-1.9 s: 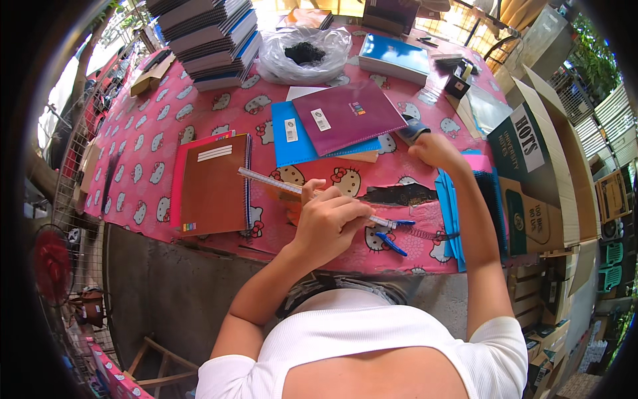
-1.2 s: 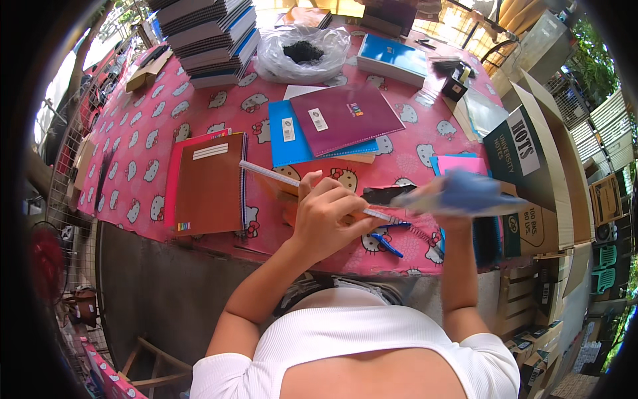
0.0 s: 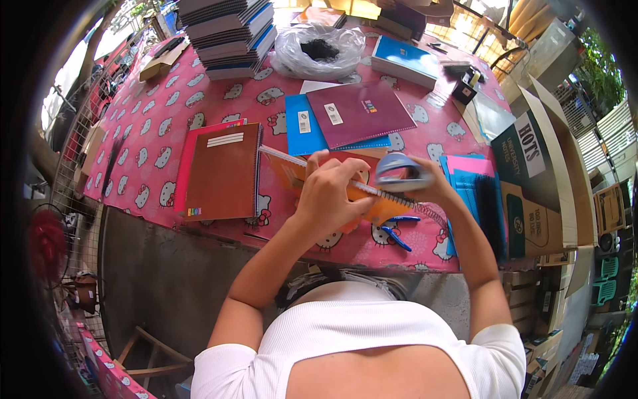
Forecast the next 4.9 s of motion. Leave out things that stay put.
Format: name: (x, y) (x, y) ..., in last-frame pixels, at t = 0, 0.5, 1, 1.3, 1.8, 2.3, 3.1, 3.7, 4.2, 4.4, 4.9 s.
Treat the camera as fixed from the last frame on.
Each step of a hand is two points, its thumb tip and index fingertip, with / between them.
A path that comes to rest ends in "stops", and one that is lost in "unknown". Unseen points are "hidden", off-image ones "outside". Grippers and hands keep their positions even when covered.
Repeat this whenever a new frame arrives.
orange spiral notebook: (344, 190) (346, 189) (350, 188) (347, 190) (351, 186) (346, 183) (343, 178) (324, 176) (310, 151) (222, 142) (215, 153)
blue slide sandal: (402, 174) (390, 166) (410, 148) (372, 154) (334, 141) (331, 115) (419, 140) stops
blue-handled pliers: (395, 228) (395, 228) (395, 228) (395, 228) (395, 228) (395, 228) (388, 232) (385, 243) (380, 217) (393, 223) (398, 227)
left hand: (371, 196)/(363, 185) (354, 188)/(345, 173) (336, 184)/(324, 164) (326, 177)/(314, 159) (312, 163)/(291, 140) (288, 153)/(268, 127) (292, 137)/(289, 130) (353, 220)/(353, 211) (284, 160)/(269, 164) (168, 158)/(163, 165) (157, 159)/(149, 163)
right hand: (404, 191)/(403, 169) (398, 185)/(393, 159) (383, 181)/(376, 153) (373, 174)/(366, 145) (350, 164)/(340, 137) (324, 150)/(314, 128) (386, 237)/(391, 210) (375, 258)/(384, 226) (376, 227)/(377, 211) (391, 225)/(400, 206) (348, 124)/(344, 113)

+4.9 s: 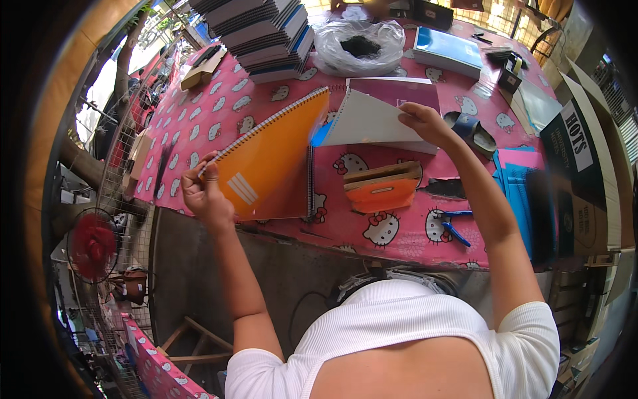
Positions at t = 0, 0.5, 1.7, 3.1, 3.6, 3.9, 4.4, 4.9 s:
orange spiral notebook: (269, 155) (269, 184) (279, 203) (261, 166) stops
purple notebook: (397, 94) (397, 94) (397, 94) (398, 96) (401, 97) (400, 81) (411, 19) (436, 122)
light blue notebook cover: (364, 122) (367, 133) (377, 148) (398, 147) (399, 147) (400, 134) (404, 90) (404, 90)
left hand: (211, 163)/(203, 167) (192, 167)/(182, 164) (212, 171)/(205, 167) (355, 134)/(354, 111) (368, 134)/(378, 122) (366, 117)/(380, 112) (345, 30)/(369, 24) (345, 98)/(382, 73)
right hand: (400, 120)/(395, 108) (419, 136)/(409, 124) (382, 181)/(383, 172) (449, 158)/(441, 149) (443, 165)/(435, 154) (441, 163)/(433, 153) (432, 121)/(448, 85) (451, 145)/(460, 124)

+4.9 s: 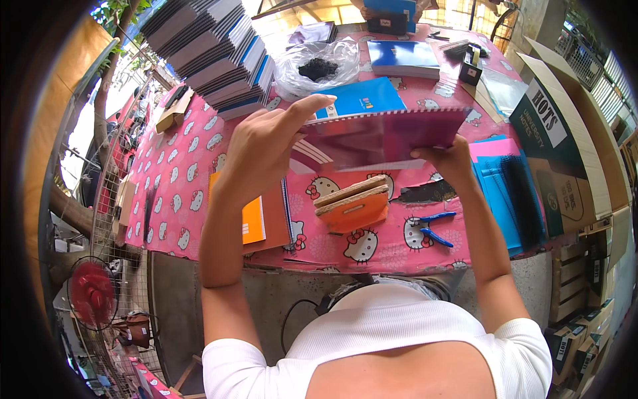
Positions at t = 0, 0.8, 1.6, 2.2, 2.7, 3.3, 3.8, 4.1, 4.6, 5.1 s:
purple notebook: (379, 140) (362, 161) (358, 198) (361, 190) (361, 188) (353, 191) (345, 192) (337, 192) (338, 194) (347, 189)
black spiral binding coil: hidden hidden hidden hidden (434, 194) (431, 202) (427, 200) (421, 200) (414, 206) (419, 201)
left hand: (297, 129)/(325, 100) (325, 161)/(312, 150) (377, 198)/(352, 148) (408, 186)/(404, 180) (413, 197)/(405, 188) (413, 201)/(405, 192) (406, 206)/(405, 195) (406, 203)/(407, 194) (402, 211)/(407, 179) (398, 201)/(402, 190)
right hand: (415, 153)/(421, 130) (396, 169)/(403, 145) (390, 217)/(394, 201) (497, 180)/(500, 177) (436, 206)/(439, 189) (431, 204)/(430, 197) (426, 205)/(430, 196) (423, 202)/(429, 192) (418, 211)/(423, 202) (421, 203)/(423, 198)

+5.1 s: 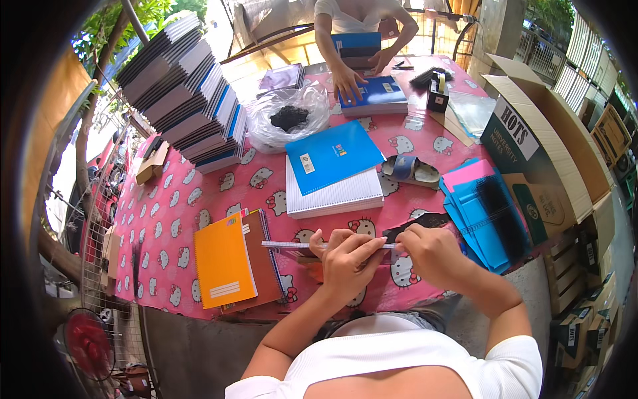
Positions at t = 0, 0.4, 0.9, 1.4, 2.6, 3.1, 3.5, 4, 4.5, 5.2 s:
purple notebook: (329, 251) (339, 247) (328, 248) (337, 246) (346, 246) (355, 243) (348, 244) (350, 241) (341, 243) (332, 250)
blue slide sandal: (412, 171) (415, 164) (457, 214) (397, 221) (388, 198) (334, 212) (321, 215) (323, 196) (419, 183) (419, 183)
blue-handled pliers: (466, 263) (466, 263) (466, 263) (466, 263) hidden hidden hidden hidden hidden (445, 269)
black spiral binding coil: (399, 245) (426, 245) (419, 245) (403, 245) (375, 237) (371, 237) (357, 242) (350, 238) (350, 232) (376, 259)
left hand: (379, 250)/(381, 239) (380, 251)/(372, 238) (378, 255)/(368, 249) (374, 250)/(358, 231) (331, 248)/(316, 236) (314, 244)/(294, 230) (291, 239)/(269, 221) (278, 245)/(272, 231) (272, 230)/(265, 227) (362, 300)/(353, 298)
right hand: (401, 247)/(403, 241) (426, 180)/(430, 167) (418, 232)/(411, 210) (414, 227)/(405, 207) (376, 229)/(361, 205) (358, 220)/(341, 201) (340, 222)/(320, 202) (355, 198)/(344, 183) (454, 241)/(472, 228) (441, 273)/(452, 253)

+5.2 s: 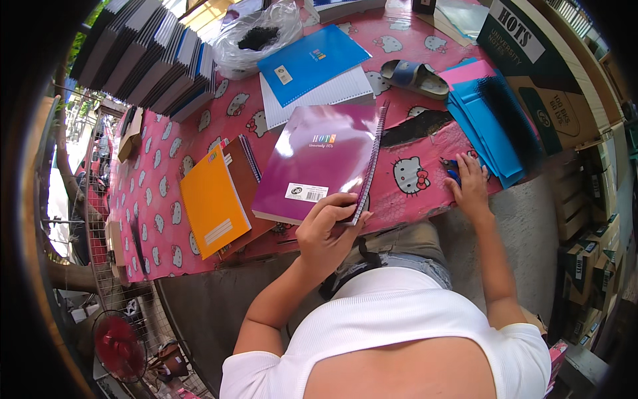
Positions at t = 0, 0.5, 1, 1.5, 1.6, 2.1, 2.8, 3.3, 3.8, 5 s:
orange spiral notebook: (214, 202) (214, 202) (214, 202) (214, 202) (214, 202) (214, 202) (193, 207) (214, 226) hidden hidden
purple notebook: (321, 163) (316, 163) (307, 155) (180, 230) (188, 218) (259, 191) (244, 195) (249, 239) (296, 233) (286, 251)
blue-handled pliers: (454, 172) (391, 230) (451, 155) (491, 154) (491, 154) hidden hidden hidden hidden hidden
orange wooden notebook holder: (332, 180) (332, 180) (332, 180) (332, 180) (326, 175) (354, 153) (344, 160) stops
stack of multicolored spiral notebooks: (244, 195) (244, 195) (244, 195) (244, 195) (244, 195) (244, 195) (214, 217) (200, 227) (272, 227) (271, 231)
black spiral binding coil: (373, 163) (370, 162) (348, 153) (174, 240) (202, 216) (264, 175) (274, 173) (259, 167) (239, 160) (227, 178)
left hand: (362, 213)/(350, 211) (352, 213)/(355, 206) (312, 182)/(302, 177) (78, 171)/(91, 182) (138, 117)/(141, 132) (198, 198)/(191, 200) (206, 183)/(214, 179) (212, 237)/(211, 198) (259, 216)/(262, 176) (247, 228)/(249, 159)
right hand: (449, 178)/(458, 156) (386, 239)/(387, 211) (448, 163)/(453, 150) (376, 167)/(374, 132) (349, 169)/(340, 136) (315, 161)/(319, 131) (249, 177)/(268, 174) (277, 269)/(314, 220) (308, 268)/(360, 245) (311, 274)/(359, 249)

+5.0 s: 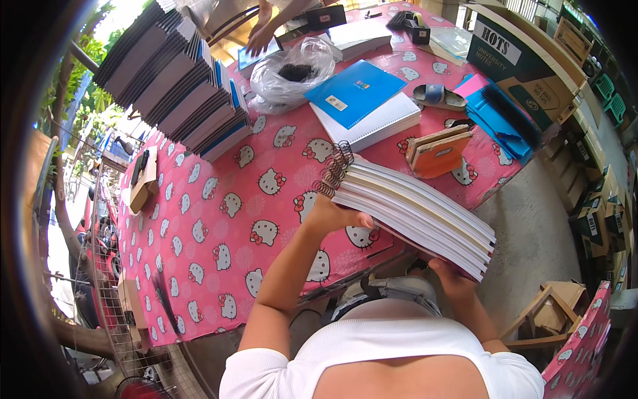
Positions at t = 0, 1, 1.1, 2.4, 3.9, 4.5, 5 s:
purple notebook: (404, 244) (299, 217) (300, 220) (297, 225) stops
orange wooden notebook holder: (439, 153) (439, 153) (439, 153) (433, 172) (425, 178) stops
stack of multicolored spiral notebooks: (409, 214) (302, 221) stops
black spiral binding coil: (325, 187) (336, 202) (337, 205) (325, 208) stops
left hand: (372, 224)/(358, 161) (269, 211)/(277, 219) (269, 211)/(277, 219) (431, 178)/(419, 157) (343, 162)/(331, 161) (338, 149)/(329, 151) (336, 146)/(326, 149)
right hand: (425, 263)/(461, 226) (324, 226)/(331, 207) (328, 227)/(335, 203) (372, 135)/(363, 120) (348, 149)/(329, 154) (350, 146)/(329, 147) (347, 143)/(328, 145)

